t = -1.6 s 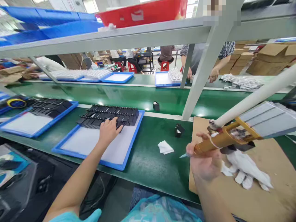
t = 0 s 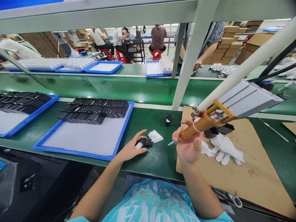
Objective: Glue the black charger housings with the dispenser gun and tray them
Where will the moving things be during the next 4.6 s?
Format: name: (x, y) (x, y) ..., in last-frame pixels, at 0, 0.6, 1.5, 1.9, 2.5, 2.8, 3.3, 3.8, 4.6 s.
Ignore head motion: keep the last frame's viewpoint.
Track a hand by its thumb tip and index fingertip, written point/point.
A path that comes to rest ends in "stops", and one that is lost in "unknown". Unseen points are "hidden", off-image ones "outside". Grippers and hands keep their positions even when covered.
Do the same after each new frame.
gold and silver glue dispenser gun: (218, 115) (217, 115) (202, 119) (202, 120) (196, 119) (198, 120) (209, 115) (211, 118) (213, 120)
black charger housing: (145, 143) (147, 141) (138, 153) (137, 154) (139, 151) (140, 150) (139, 144) (146, 139) (151, 141)
left hand: (145, 149)/(146, 131) (147, 147)/(150, 137) (149, 154)/(144, 147) (149, 156)/(144, 148) (155, 152)/(150, 146) (155, 151)/(150, 145) (148, 146)/(148, 136) (143, 142)/(146, 130) (150, 148)/(151, 140)
right hand: (197, 137)/(193, 124) (197, 135)/(193, 123) (177, 138)/(168, 121) (179, 139)/(169, 129) (172, 140)/(164, 123) (176, 140)/(166, 126) (192, 136)/(181, 124) (194, 136)/(185, 125) (196, 136)/(185, 127)

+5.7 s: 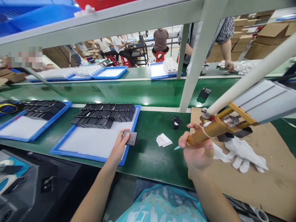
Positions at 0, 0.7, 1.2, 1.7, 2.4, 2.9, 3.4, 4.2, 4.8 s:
gold and silver glue dispenser gun: (230, 120) (238, 120) (256, 117) (280, 113) (251, 134) (230, 132) (238, 116) (253, 76) (253, 76)
black charger housing: (130, 138) (126, 114) hidden hidden hidden hidden hidden hidden hidden
black charger housing: (204, 95) (204, 95) (191, 91) (180, 87) (150, 159) (151, 157) (154, 151) (172, 133) (174, 134)
left hand: (128, 133)/(129, 130) (131, 113)/(125, 104) unknown

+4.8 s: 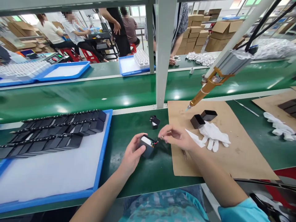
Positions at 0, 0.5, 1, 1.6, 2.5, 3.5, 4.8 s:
gold and silver glue dispenser gun: (216, 78) (216, 78) (216, 78) (216, 78) (210, 138) (202, 135) (203, 128)
black charger housing: (148, 146) (151, 146) (148, 145) (142, 151) (143, 164) (142, 167) (133, 165)
left hand: (145, 145)/(145, 136) (151, 152)/(152, 142) (152, 148)/(150, 138) (148, 154)/(145, 147) (148, 167)/(143, 157) (147, 170)/(143, 159) (137, 164)/(139, 152)
right hand: (164, 138)/(161, 137) (157, 139)/(154, 136) (195, 118)/(201, 108) (192, 94)/(206, 77) (169, 161)/(164, 135) (173, 167)/(162, 140) (185, 160)/(169, 144)

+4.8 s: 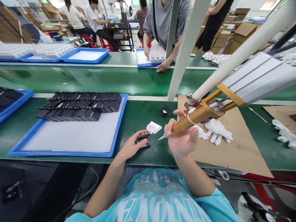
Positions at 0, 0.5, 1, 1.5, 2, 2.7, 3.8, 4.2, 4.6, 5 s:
black charger housing: (143, 141) (145, 142) (143, 146) (144, 145) (142, 145) (143, 143) (144, 147) (124, 131) (99, 112) (101, 115)
left hand: (147, 140)/(148, 132) (144, 142)/(150, 130) (148, 144)/(150, 141) (148, 143)/(151, 140) (146, 142)/(150, 137) (145, 137)/(143, 132) (139, 138)/(148, 132) (124, 129)/(115, 118) (103, 113)/(94, 104) (167, 119)/(163, 101)
right hand: (197, 127)/(184, 118) (199, 126)/(187, 116) (201, 126)/(188, 118) (202, 125)/(189, 117) (203, 126)/(190, 116) (203, 125)/(192, 116) (202, 124)/(193, 113) (202, 124)/(193, 111) (201, 124)/(193, 113) (201, 124)/(192, 115)

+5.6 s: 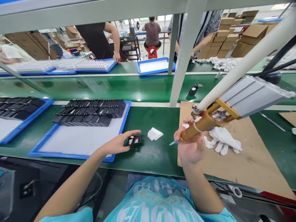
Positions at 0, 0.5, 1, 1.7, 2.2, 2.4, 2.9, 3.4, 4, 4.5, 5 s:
gold and silver glue dispenser gun: (220, 115) (219, 112) (216, 82) (216, 82) (216, 82) (216, 82) (216, 82) (216, 82) (212, 93) (201, 112) (204, 114)
black charger housing: (135, 141) (134, 142) (157, 138) (155, 137) (148, 128) (147, 128) (146, 129) (151, 132) (154, 134) (152, 146) (153, 147)
black charger housing: (193, 91) (193, 91) (193, 91) (193, 91) (168, 105) (161, 109) (149, 117) (151, 115) stops
left hand: (131, 149)/(141, 133) (136, 145)/(136, 137) (157, 140)/(158, 132) (158, 144)/(154, 126) (153, 132)/(148, 128) (152, 131)/(148, 127) (152, 132)/(147, 127) (156, 134)/(152, 128) (157, 138)/(153, 133) (156, 149)/(153, 142) (158, 151)/(153, 144)
right hand: (201, 137)/(192, 124) (193, 132)/(194, 121) (173, 136)/(180, 125) (156, 129)/(154, 124) (153, 94)/(155, 90) (156, 93)/(157, 89) (154, 117)/(145, 112) (238, 84)/(242, 76) (184, 110)/(186, 101) (177, 131)/(173, 119) (185, 133)/(176, 124)

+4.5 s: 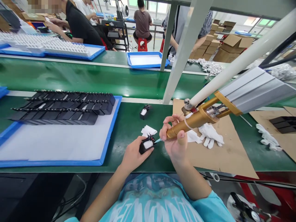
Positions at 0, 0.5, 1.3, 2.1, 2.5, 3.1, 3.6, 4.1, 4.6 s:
gold and silver glue dispenser gun: (214, 112) (215, 113) (208, 115) (213, 112) (217, 113) (218, 112) stops
black charger housing: (148, 144) (149, 146) (150, 146) (143, 147) (146, 148) (146, 151) (146, 150) (141, 148) (142, 150)
left hand: (151, 147)/(147, 140) (153, 149)/(148, 142) (156, 148)/(151, 140) (147, 146)/(151, 139) (144, 150)/(150, 136) (149, 150)/(151, 143) (149, 151)/(149, 141) (139, 138)/(147, 136) (137, 144)/(141, 136)
right hand: (181, 130)/(174, 117) (188, 132)/(176, 122) (183, 136)/(169, 127) (191, 131)/(179, 119) (193, 131)/(181, 122) (192, 131)/(182, 123) (193, 131)/(183, 123) (193, 129)/(184, 121) (193, 129)/(184, 120)

